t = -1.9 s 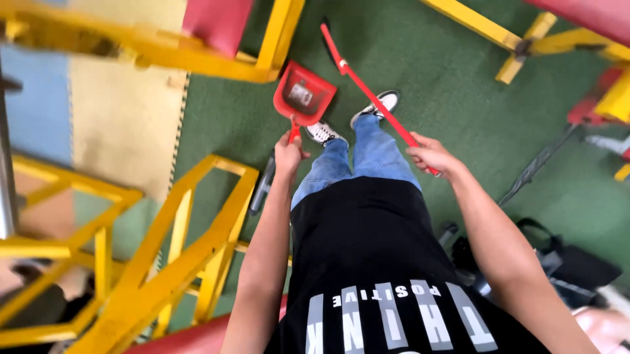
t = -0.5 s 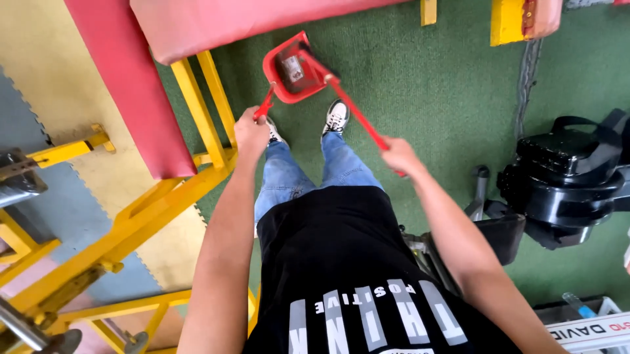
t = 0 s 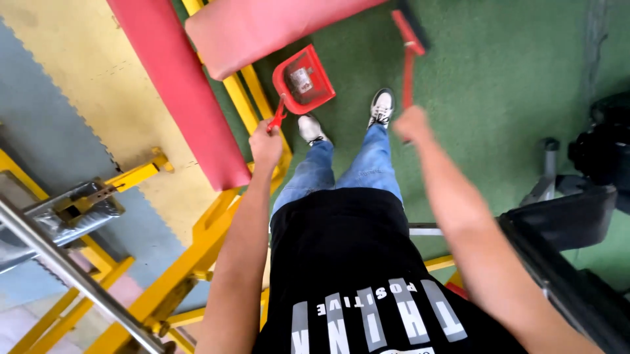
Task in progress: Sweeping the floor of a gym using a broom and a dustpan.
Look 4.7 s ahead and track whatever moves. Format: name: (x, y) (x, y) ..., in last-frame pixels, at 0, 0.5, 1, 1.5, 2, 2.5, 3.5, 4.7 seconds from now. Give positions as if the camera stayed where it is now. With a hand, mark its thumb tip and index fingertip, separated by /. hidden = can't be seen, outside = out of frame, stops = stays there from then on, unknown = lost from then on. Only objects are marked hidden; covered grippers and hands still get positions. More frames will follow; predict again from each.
red long-handled dustpan: (302, 83) (299, 86) (298, 88) (345, 100) (355, 106) (400, 104) (410, 110) (409, 108)
red broom with black bristles: (408, 67) (401, 82) (348, 117) (455, 121) (392, 142) (465, 172) (400, 155) (380, 160)
left hand: (275, 126)/(272, 120) (266, 125)/(265, 118) (284, 123)/(282, 114) (319, 136)/(319, 127) (324, 128)/(324, 121) (364, 124)/(364, 115) (378, 129)/(379, 117) (380, 106)/(383, 101)
right hand: (399, 123)/(405, 126) (407, 133)/(405, 127) (375, 169)/(371, 161) (443, 161)/(445, 164) (400, 194)/(398, 182) (441, 206)/(440, 202) (375, 194)/(381, 191) (339, 201)/(351, 193)

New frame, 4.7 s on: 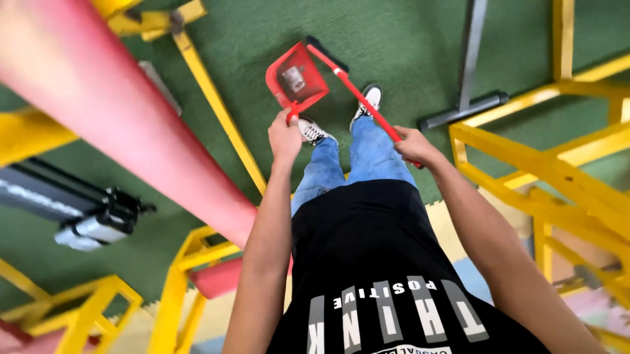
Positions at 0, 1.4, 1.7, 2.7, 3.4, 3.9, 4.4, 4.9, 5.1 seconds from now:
red long-handled dustpan: (296, 81) (359, 73) (362, 72) (361, 78) (394, 131) (402, 144) (401, 136) (397, 128) (396, 128)
red broom with black bristles: (357, 94) (401, 95) (408, 95) (379, 119) (405, 217) (373, 174) (361, 169) (381, 194) (356, 151)
left hand: (294, 115)/(291, 108) (332, 115)/(327, 106) (336, 112)/(331, 103) (332, 120)/(335, 114) (355, 132)/(360, 126) (371, 141)/(376, 134) (370, 139)/(374, 131) (362, 125)/(367, 118) (362, 136)/(367, 128)
right hand: (396, 147)/(393, 126) (401, 145)/(400, 138) (435, 148)/(425, 131) (374, 170)/(376, 154) (377, 227)/(377, 225) (342, 215)/(347, 203) (319, 182)/(313, 186) (342, 209)/(345, 207) (321, 176)/(326, 170)

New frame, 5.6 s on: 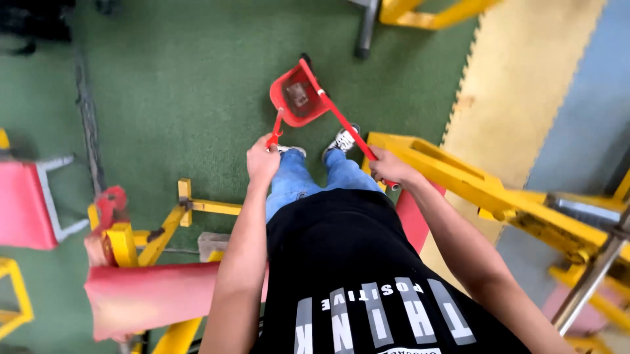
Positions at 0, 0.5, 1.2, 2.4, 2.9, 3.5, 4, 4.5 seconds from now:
red long-handled dustpan: (298, 96) (234, 116) (162, 146) (106, 109) (89, 127) (88, 128) (89, 129) (71, 134)
red broom with black bristles: (338, 114) (266, 86) (178, 107) (181, 79) (173, 23) (110, 36) (126, 109) (30, 94)
left hand: (272, 144)/(271, 133) (235, 157)/(234, 148) (199, 171)/(194, 167) (130, 136)/(131, 133) (112, 163)/(113, 158) (105, 172)/(107, 168) (112, 157)/(109, 154) (106, 175)/(108, 171)
right hand: (370, 164)/(364, 148) (311, 123)/(304, 102) (226, 92)/(217, 85) (223, 90)/(222, 89) (210, 49)/(210, 48) (151, 48)/(151, 48) (160, 110)/(160, 108) (76, 87)/(74, 81)

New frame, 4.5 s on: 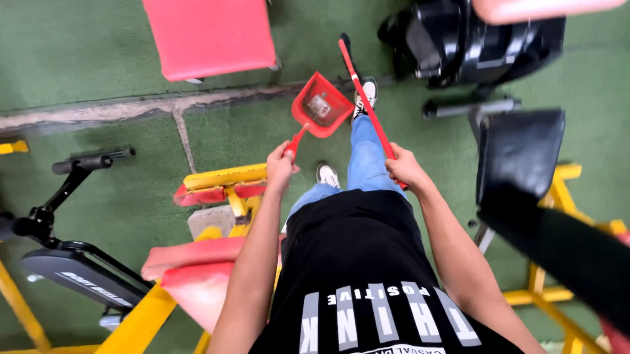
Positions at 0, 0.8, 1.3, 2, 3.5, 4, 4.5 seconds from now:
red long-handled dustpan: (320, 107) (306, 60) (309, 50) (320, 41) outside outside outside
red broom with black bristles: (365, 101) outside (364, 38) (376, 40) outside outside outside
left hand: (290, 150)/(289, 141) (311, 105)/(303, 103) (318, 74)/(312, 76) (324, 81)/(316, 76) (336, 1)/(336, 0) outside outside
right hand: (389, 164)/(386, 142) (390, 18)/(382, 8) (428, 55)/(412, 53) (429, 76)/(413, 70) outside outside outside

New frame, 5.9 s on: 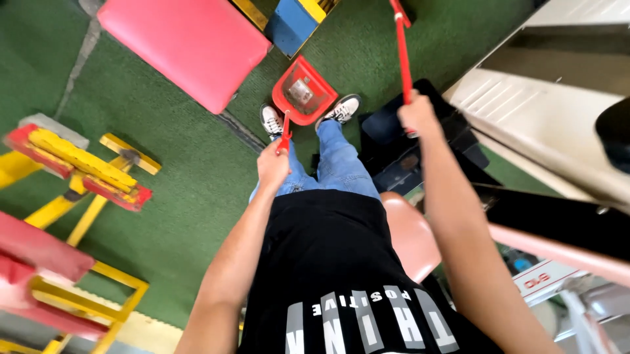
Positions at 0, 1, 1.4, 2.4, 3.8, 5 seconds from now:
red long-handled dustpan: (302, 93) (350, 65) (395, 31) (406, 21) outside outside
red broom with black bristles: (403, 49) (392, 105) (451, 86) (441, 75) (444, 39) (471, 43)
left hand: (282, 149)/(283, 137) (321, 112)/(323, 96) (368, 70)/(369, 58) (386, 41)/(385, 30) outside outside
right hand: (404, 107)/(404, 102) (370, 173)/(379, 155) (427, 130)/(427, 124) (409, 125)/(409, 118) (407, 111)/(414, 101) (434, 90)/(438, 82)

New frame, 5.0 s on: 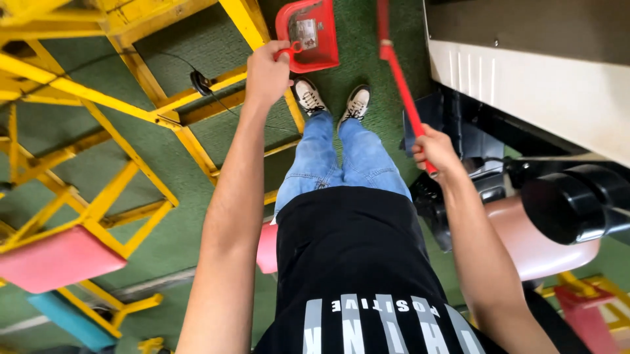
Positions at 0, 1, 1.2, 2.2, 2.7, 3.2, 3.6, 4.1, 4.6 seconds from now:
red long-handled dustpan: (307, 35) (311, 18) (305, 20) outside outside outside outside (330, 258) (311, 287)
red broom with black bristles: (399, 79) (367, 87) (327, 76) (400, 57) (406, 42) (383, 39) (352, 34) (283, 281) (253, 300)
left hand: (283, 52)/(288, 43) (298, 54)/(303, 42) (294, 56)/(299, 45) outside outside outside outside (299, 253)/(307, 247) (288, 266)/(295, 258)
right hand: (416, 141)/(412, 123) (344, 136)/(348, 131) (331, 133)/(330, 125) (406, 131)/(412, 110) (413, 112)/(413, 95) (385, 97)/(389, 91) (325, 89)/(330, 90) (243, 316)/(254, 304) (213, 304)/(222, 297)

